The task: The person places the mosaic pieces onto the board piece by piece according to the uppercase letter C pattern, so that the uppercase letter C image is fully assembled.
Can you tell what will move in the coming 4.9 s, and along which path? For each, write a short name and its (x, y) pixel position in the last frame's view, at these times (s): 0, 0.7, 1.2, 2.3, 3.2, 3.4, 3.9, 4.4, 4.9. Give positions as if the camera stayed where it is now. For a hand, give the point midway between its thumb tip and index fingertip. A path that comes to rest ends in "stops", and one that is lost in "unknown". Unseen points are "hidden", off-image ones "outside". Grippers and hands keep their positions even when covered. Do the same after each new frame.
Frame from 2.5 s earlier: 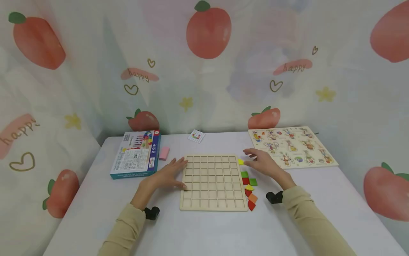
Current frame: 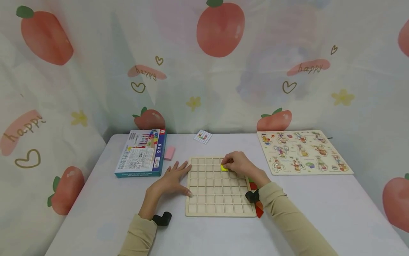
red square tile: (253, 186) (253, 186) (253, 186) (253, 186) (250, 181) (246, 178) (231, 170) (221, 166) (216, 167)
right hand: (230, 165) (246, 167) (256, 173) (262, 184) (258, 178) (253, 176) (240, 168) (230, 165) (225, 165)

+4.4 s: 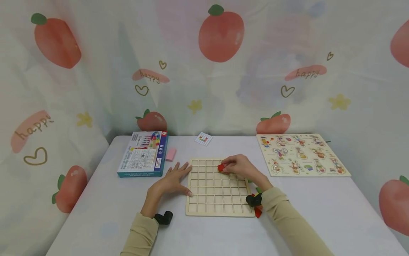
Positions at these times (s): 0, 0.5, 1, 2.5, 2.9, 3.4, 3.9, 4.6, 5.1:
yellow quarter-circle tile: (258, 195) (258, 195) (258, 195) (258, 195) (258, 196) (257, 194) (249, 187) (229, 176) (216, 169)
right hand: (230, 166) (225, 166) (228, 167) (261, 181) (264, 192) (263, 195) (256, 185) (237, 173) (223, 167)

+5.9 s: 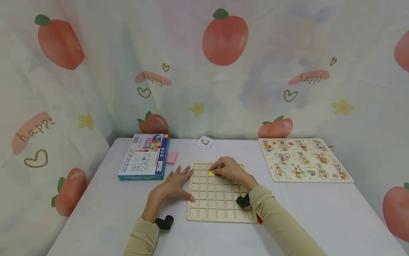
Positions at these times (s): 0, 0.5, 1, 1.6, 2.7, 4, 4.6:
green square tile: (254, 183) (254, 183) (254, 183) (254, 183) (252, 181) (217, 177) (211, 177)
right hand: (219, 171) (224, 169) (239, 174) (253, 176) (259, 180) (226, 175) (219, 177)

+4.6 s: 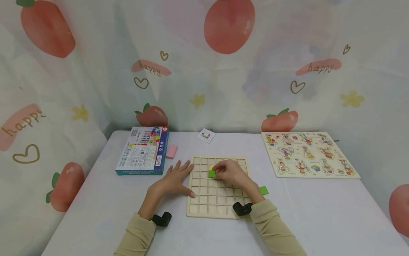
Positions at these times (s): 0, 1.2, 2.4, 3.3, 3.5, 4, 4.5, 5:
green square tile: (263, 191) hidden (263, 190) (240, 184) (235, 183) (224, 180) (215, 180) (212, 182)
right hand: (220, 173) (250, 179) (270, 191) (248, 181) (243, 180) (233, 179) (224, 180) (221, 182)

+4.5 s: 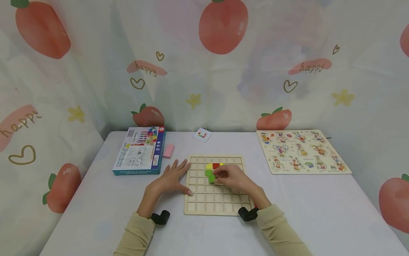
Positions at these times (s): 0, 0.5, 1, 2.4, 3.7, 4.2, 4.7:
red quarter-circle tile: (255, 197) (255, 197) (255, 197) (255, 197) (250, 191) (237, 188) (222, 186)
right hand: (220, 178) (218, 180) (221, 180) (259, 189) (255, 190) (242, 186) (228, 184)

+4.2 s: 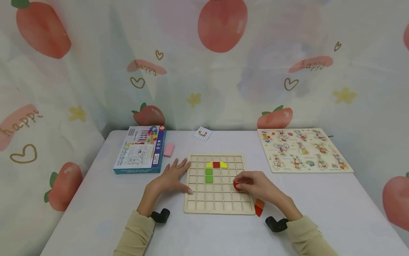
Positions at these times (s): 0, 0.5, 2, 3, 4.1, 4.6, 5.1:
red quarter-circle tile: (237, 186) (222, 185) (210, 186) stops
orange square tile: (260, 203) (260, 203) hidden hidden (264, 204) (263, 199) (249, 191)
right hand: (242, 185) (228, 183) (224, 185) (258, 200) (268, 204) (266, 198) (256, 189)

